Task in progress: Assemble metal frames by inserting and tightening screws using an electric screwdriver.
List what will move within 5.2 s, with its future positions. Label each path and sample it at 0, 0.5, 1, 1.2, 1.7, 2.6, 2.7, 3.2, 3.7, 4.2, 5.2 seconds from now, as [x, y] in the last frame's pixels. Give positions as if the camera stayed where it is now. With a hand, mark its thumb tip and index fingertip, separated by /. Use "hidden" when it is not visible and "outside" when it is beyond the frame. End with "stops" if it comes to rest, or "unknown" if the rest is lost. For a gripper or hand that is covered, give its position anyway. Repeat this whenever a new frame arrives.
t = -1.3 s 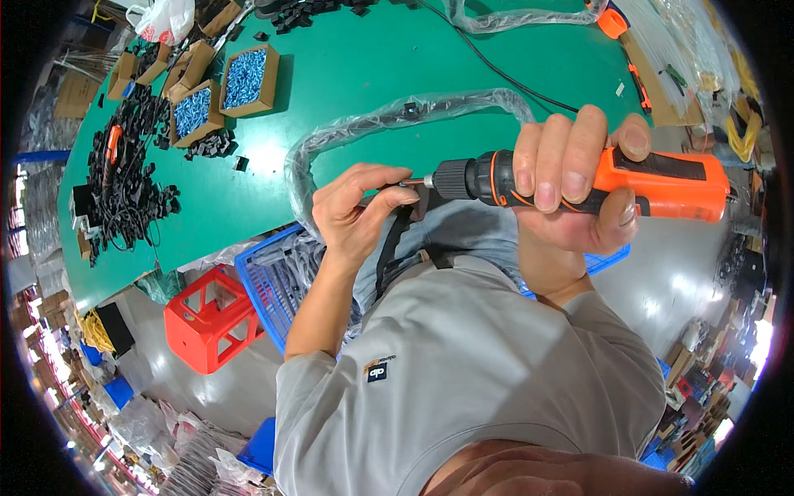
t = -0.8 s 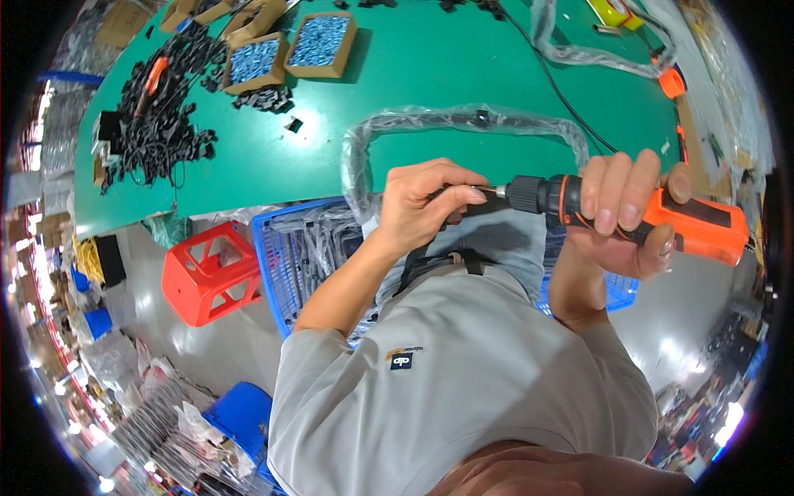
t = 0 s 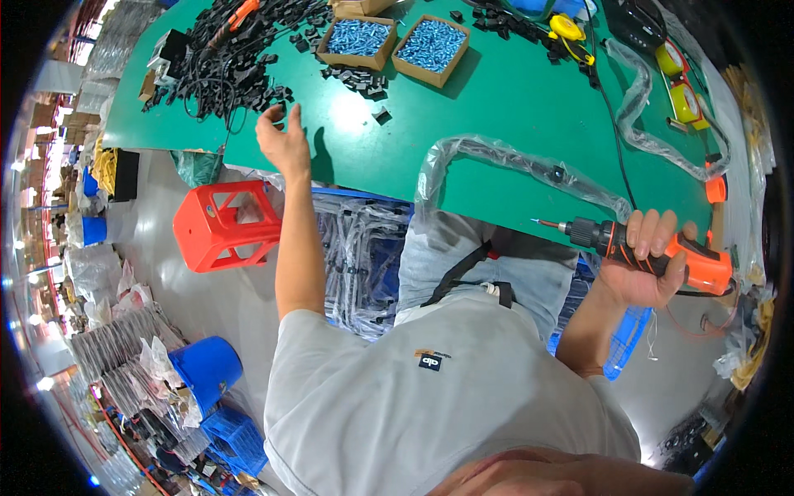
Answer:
orange electric screwdriver: [645, 252] [653, 261] [662, 288] [668, 295] [633, 287] [495, 279] [483, 272] [463, 246] [438, 271] [438, 264] [656, 312]
plastic-wrapped metal frame: [515, 159] [515, 159] [515, 159] [515, 159] [515, 159] [515, 159] [515, 159] [515, 159] [515, 159] [515, 159] [539, 151]
small black plastic clip: hidden hidden hidden hidden [406, 170] [432, 209] [435, 208] [440, 210] [442, 210] [437, 211] [451, 219]
small blue screw: [536, 221] [541, 224] [571, 236] [581, 240] [522, 241] hidden hidden hidden hidden hidden hidden
left hand: [296, 107]/[280, 107] [392, 81]/[377, 72] [516, 31]/[493, 25] [504, 33]/[484, 25] [418, 177]/[408, 161] [446, 207]/[426, 202] [449, 209]/[429, 201] [444, 215]/[431, 201] [442, 222]/[431, 215] [441, 222]/[429, 219] [466, 204]/[449, 211]
right hand: [684, 263]/[690, 223] [684, 273]/[692, 234] [677, 304]/[690, 270] [677, 312]/[690, 277] [648, 322]/[665, 265] [472, 296]/[493, 235] [448, 282]/[471, 231] [417, 238]/[416, 209] [399, 247]/[385, 228] [395, 254]/[385, 238] [668, 360]/[706, 320]

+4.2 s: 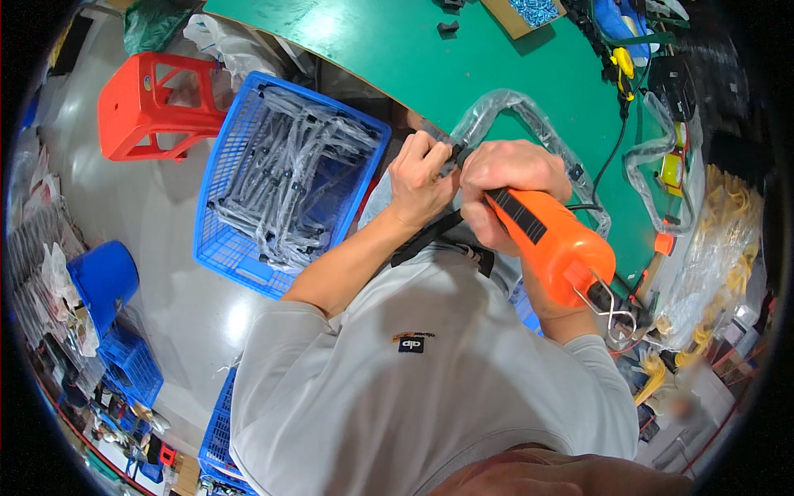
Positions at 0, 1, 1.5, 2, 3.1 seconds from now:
orange electric screwdriver: [536, 229] [652, 322] [679, 344] [685, 282] [672, 260]
plastic-wrapped metal frame: [531, 114] [550, 139] [396, 53] [242, 78] [289, 156]
small black plastic clip: [455, 154] [471, 168] [150, 213] [194, 269] [240, 241]
left hand: [452, 167]/[445, 160] [493, 160]/[472, 160] [160, 177]/[177, 188] [193, 253]/[202, 256] [260, 236]/[261, 250]
right hand: [460, 196]/[481, 175] [653, 360]/[684, 340] [694, 381]/[701, 374] [713, 313]/[719, 305] [713, 289]/[722, 260]

